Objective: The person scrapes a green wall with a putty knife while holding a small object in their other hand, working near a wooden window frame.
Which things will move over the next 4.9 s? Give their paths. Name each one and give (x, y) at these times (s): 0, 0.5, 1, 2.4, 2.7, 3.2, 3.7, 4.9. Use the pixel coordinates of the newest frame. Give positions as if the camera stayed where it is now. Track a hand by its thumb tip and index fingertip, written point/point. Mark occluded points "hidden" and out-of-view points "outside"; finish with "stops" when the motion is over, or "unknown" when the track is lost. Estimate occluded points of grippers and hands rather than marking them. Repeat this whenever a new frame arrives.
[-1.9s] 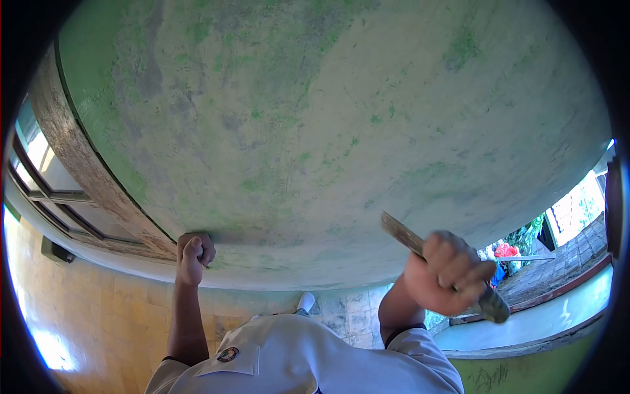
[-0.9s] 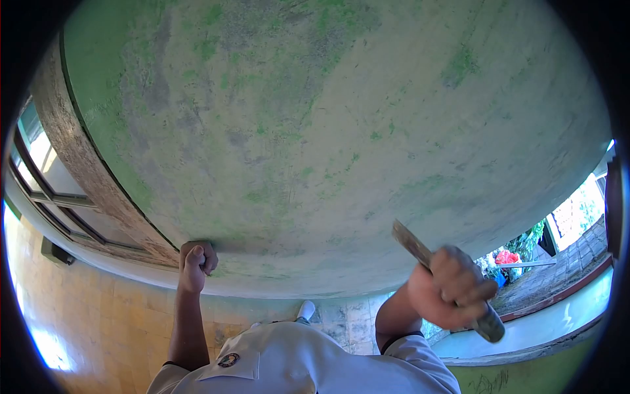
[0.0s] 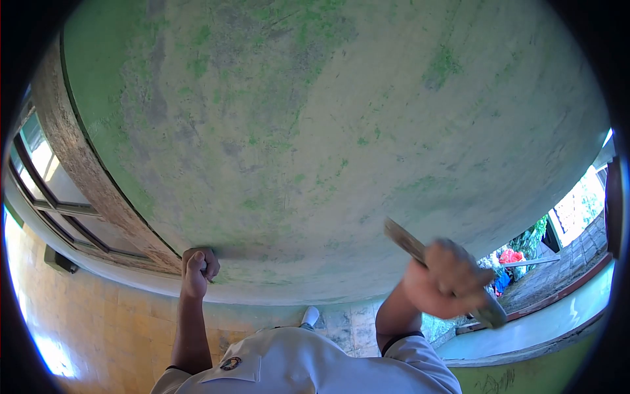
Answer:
putty knife with green handle: (444, 270) (441, 263) (438, 257) (441, 248) (450, 246) (465, 265) (449, 245) (464, 263)
right hand: (487, 302)/(466, 292) (482, 278)/(458, 277) (475, 280)/(449, 267) (484, 253)/(460, 256) (501, 260)/(474, 256) (515, 285)/(492, 279) (502, 266)/(473, 265) (514, 286)/(486, 287)

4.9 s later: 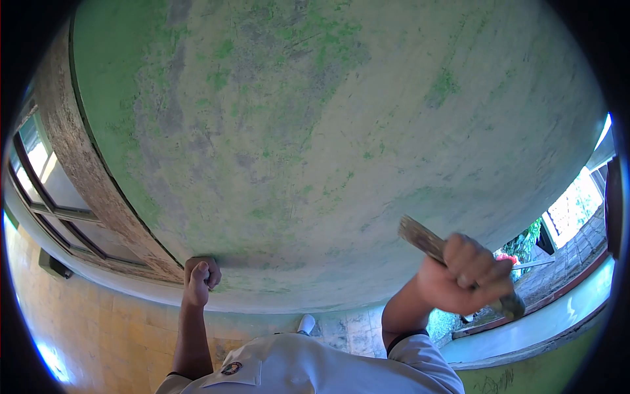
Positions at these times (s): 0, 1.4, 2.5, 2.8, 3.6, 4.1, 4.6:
putty knife with green handle: (461, 265) (466, 282) (462, 272) (462, 272) (452, 263) (457, 270) (451, 260)
right hand: (508, 284)/(482, 286) (509, 315)/(484, 301) (505, 298)/(481, 287) (504, 295)/(479, 283) (492, 286)/(467, 273) (497, 281)/(474, 277) (489, 274)/(463, 272)

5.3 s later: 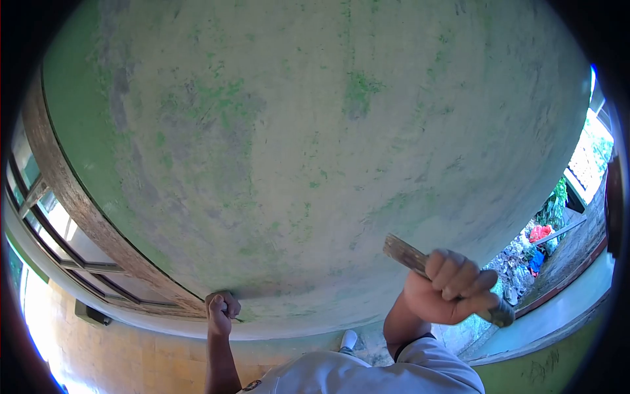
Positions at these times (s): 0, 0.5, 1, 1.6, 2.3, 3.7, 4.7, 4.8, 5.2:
putty knife with green handle: (448, 279) (431, 270) (425, 270) (395, 290) (395, 279) (405, 290) (402, 292) (396, 284) (386, 275)
right hand: (489, 296)/(462, 285) (473, 286)/(443, 282) (473, 304)/(446, 286) (429, 326)/(403, 299) (431, 311)/(402, 289) (453, 320)/(419, 306) (448, 319)/(415, 303) (443, 317)/(411, 299) (429, 284)/(398, 280)

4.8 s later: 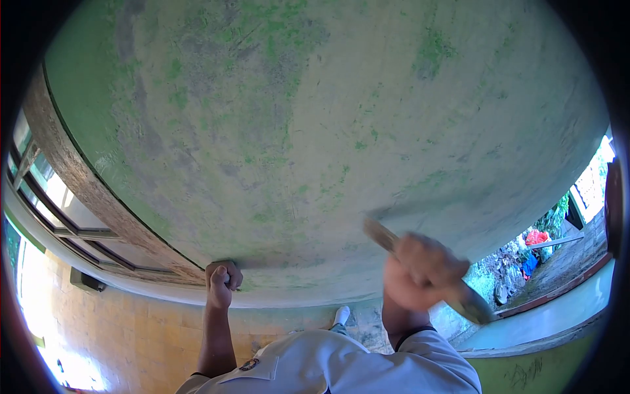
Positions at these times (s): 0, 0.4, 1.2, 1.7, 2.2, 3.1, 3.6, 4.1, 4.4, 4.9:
putty knife with green handle: (427, 268) (419, 257) (435, 281) (429, 268) (427, 276) (439, 284) (429, 271) (426, 269) (438, 286) (412, 258)
right hand: (471, 308)/(441, 286) (463, 272)/(431, 264) (477, 307)/(449, 289) (471, 291)/(440, 275) (472, 308)/(442, 292) (476, 308)/(449, 293) (469, 281)/(435, 275) (461, 283)/(436, 271) (484, 327)/(454, 304) (457, 286)/(424, 272)

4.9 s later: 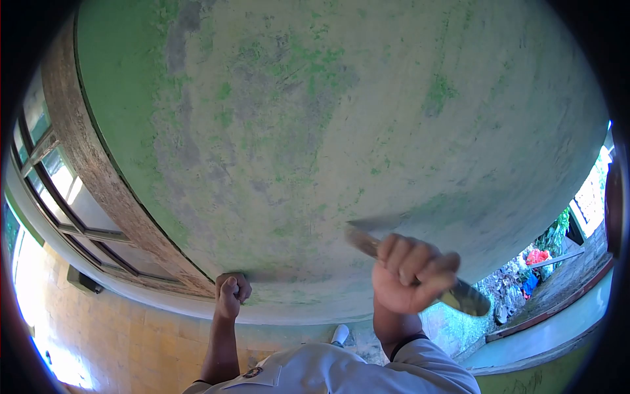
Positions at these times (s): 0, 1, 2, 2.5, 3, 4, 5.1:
putty knife with green handle: (417, 268) (421, 291) (416, 278) (426, 286) (415, 275) (416, 284) (396, 268)
right hand: (457, 291)/(428, 280) (467, 323)/(441, 309) (461, 303)/(433, 289) (471, 310)/(444, 301) (458, 296)/(430, 283) (460, 308)/(430, 298) (445, 289)/(415, 281)

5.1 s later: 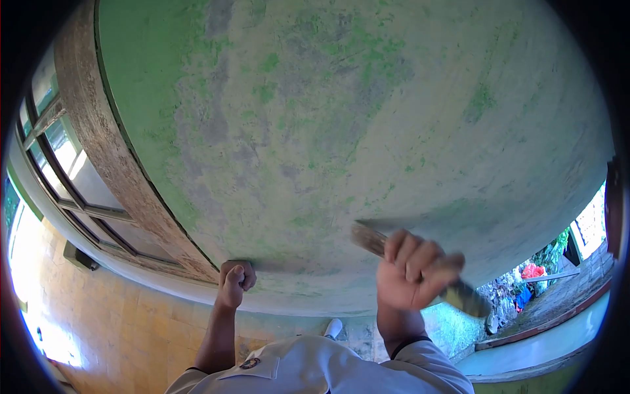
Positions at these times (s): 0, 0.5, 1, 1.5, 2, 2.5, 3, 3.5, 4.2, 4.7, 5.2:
putty knife with green handle: (420, 268) (438, 293) (437, 273) (444, 258) (448, 292) (444, 292) (427, 269) (439, 294) (440, 282) (421, 273) (422, 301)
left hand: (238, 265)/(244, 285) (237, 264)/(242, 284) (238, 266)/(243, 285) (238, 266)/(243, 285) (237, 263)/(244, 283) (238, 265)/(244, 285) (236, 272)/(240, 292) (229, 272)/(234, 292) (232, 272)/(238, 292) (219, 287)/(226, 306) (199, 306)/(213, 321)
right hand: (466, 291)/(437, 282) (484, 313)/(459, 306) (482, 286)/(455, 278) (498, 279)/(469, 267) (494, 313)/(468, 302) (490, 314)/(465, 302) (470, 275)/(437, 266) (477, 304)/(449, 293) (481, 295)/(452, 285) (465, 274)/(435, 268) (452, 291)/(426, 285)

